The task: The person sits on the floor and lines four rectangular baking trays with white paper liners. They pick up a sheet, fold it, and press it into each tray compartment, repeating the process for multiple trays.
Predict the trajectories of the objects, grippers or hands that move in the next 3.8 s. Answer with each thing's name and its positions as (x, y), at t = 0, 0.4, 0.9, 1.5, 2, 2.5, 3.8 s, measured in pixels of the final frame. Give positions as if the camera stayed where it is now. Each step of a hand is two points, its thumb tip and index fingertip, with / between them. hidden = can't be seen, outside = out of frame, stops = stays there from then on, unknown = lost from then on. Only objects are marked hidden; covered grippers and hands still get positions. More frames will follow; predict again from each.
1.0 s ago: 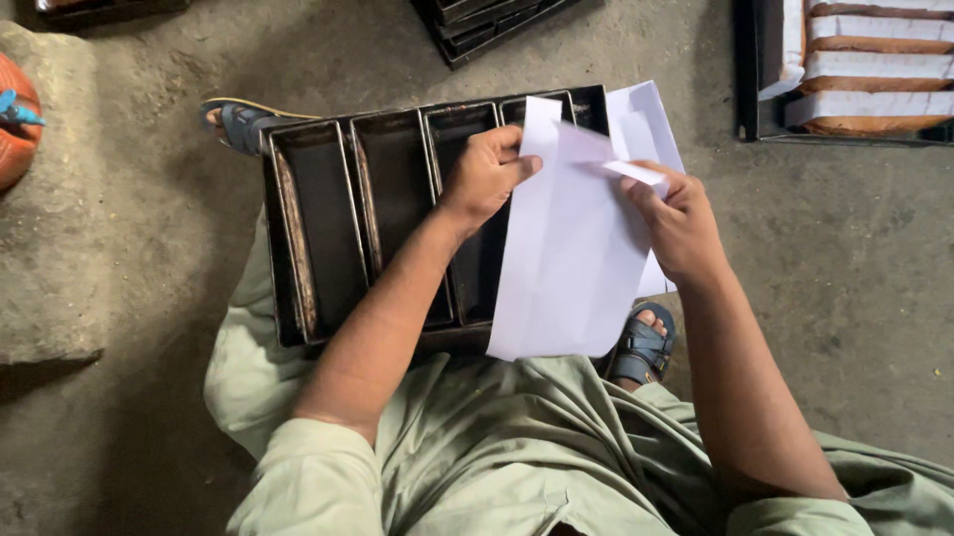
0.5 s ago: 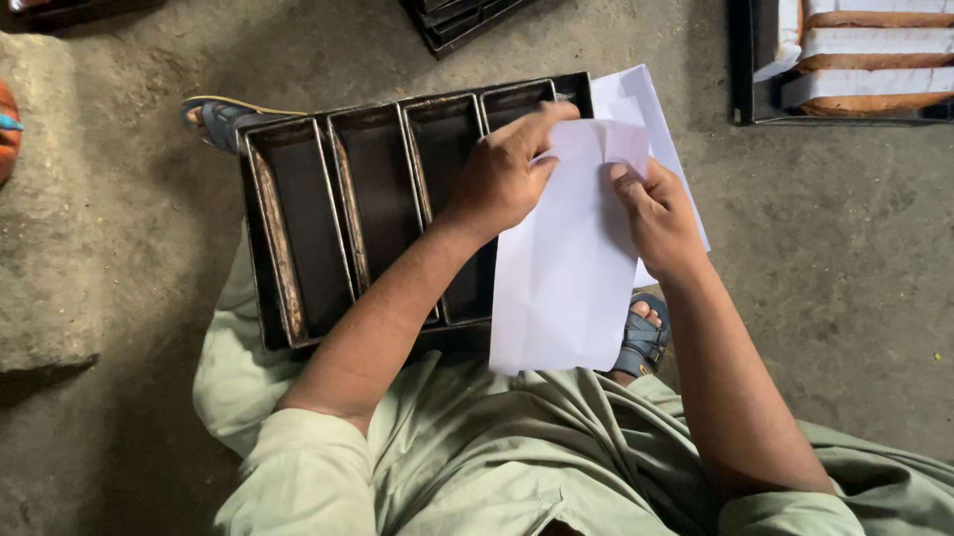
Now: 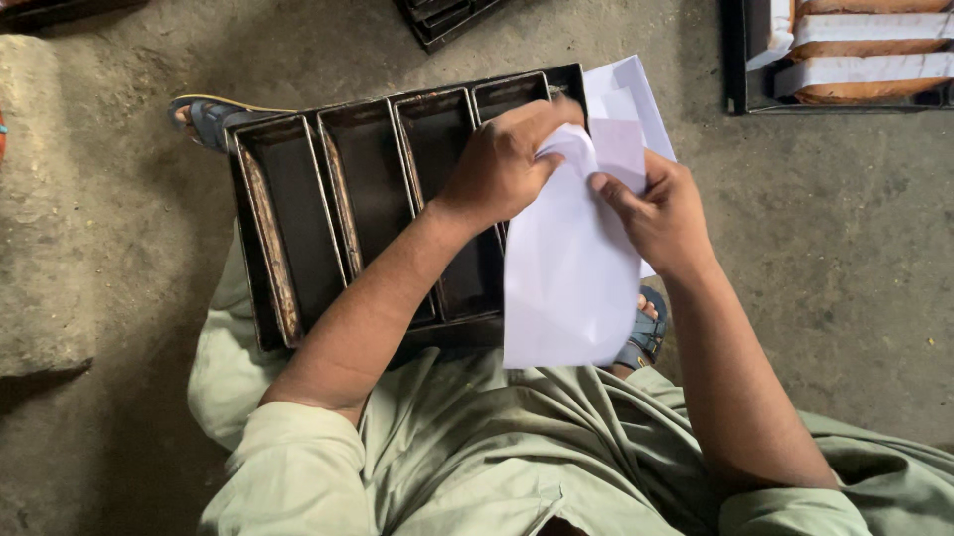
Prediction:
white paper liner: (574, 250) (559, 264) (548, 217) (523, 217) (519, 197) (526, 166) (526, 166)
white paper liner: (644, 122) (644, 122) (644, 122) (644, 122) (644, 122) (634, 163) (472, 221)
left hand: (569, 157)/(578, 134) (549, 147)/(548, 150) (522, 77)/(521, 71) (508, 265)/(531, 249) (539, 263)/(517, 257) (534, 241)/(524, 219) (479, 141)/(484, 121)
right hand: (593, 178)/(590, 173) (605, 163)/(599, 180) (601, 270)/(631, 182) (650, 306)/(585, 275) (559, 325)/(560, 268) (638, 221)/(636, 199) (513, 263)/(516, 212)

